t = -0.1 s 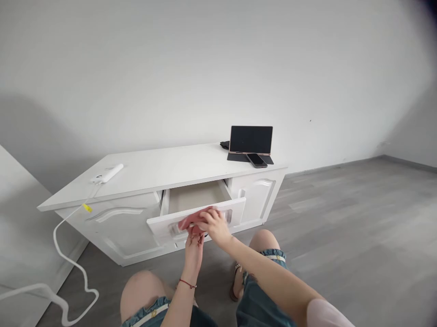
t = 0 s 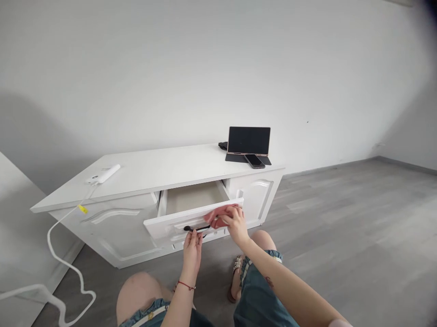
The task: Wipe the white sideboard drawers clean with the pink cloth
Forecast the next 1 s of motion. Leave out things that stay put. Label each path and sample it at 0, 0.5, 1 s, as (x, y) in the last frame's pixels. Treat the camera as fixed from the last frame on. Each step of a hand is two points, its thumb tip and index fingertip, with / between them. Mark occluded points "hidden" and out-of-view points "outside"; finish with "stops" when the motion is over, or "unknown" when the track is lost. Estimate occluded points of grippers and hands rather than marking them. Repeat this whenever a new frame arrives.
pink cloth: (219, 216) (217, 226) (166, 236)
left hand: (196, 230)/(194, 235) (196, 231)/(195, 232) (161, 266)/(155, 269)
right hand: (225, 218)/(218, 217) (210, 233)/(217, 225) (168, 233)/(167, 233)

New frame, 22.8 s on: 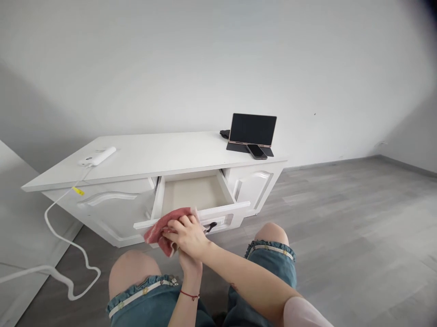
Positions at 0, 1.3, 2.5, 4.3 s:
pink cloth: (166, 227) (185, 239) (244, 216) (210, 216)
left hand: (187, 225)/(189, 224) (180, 246)/(177, 242) (193, 229)/(193, 227) (193, 231)/(191, 229)
right hand: (169, 239)/(165, 232) (183, 237)/(182, 237) (243, 215)/(239, 214) (219, 218)/(206, 207)

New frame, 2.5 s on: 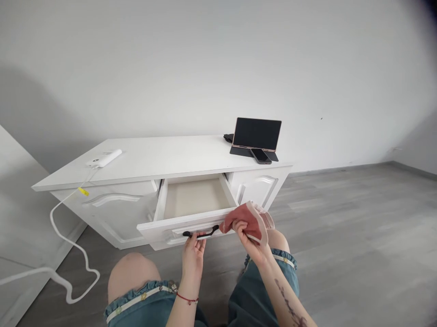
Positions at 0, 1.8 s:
pink cloth: (247, 223) (212, 221)
right hand: (246, 222)/(242, 220) (221, 224)/(208, 212)

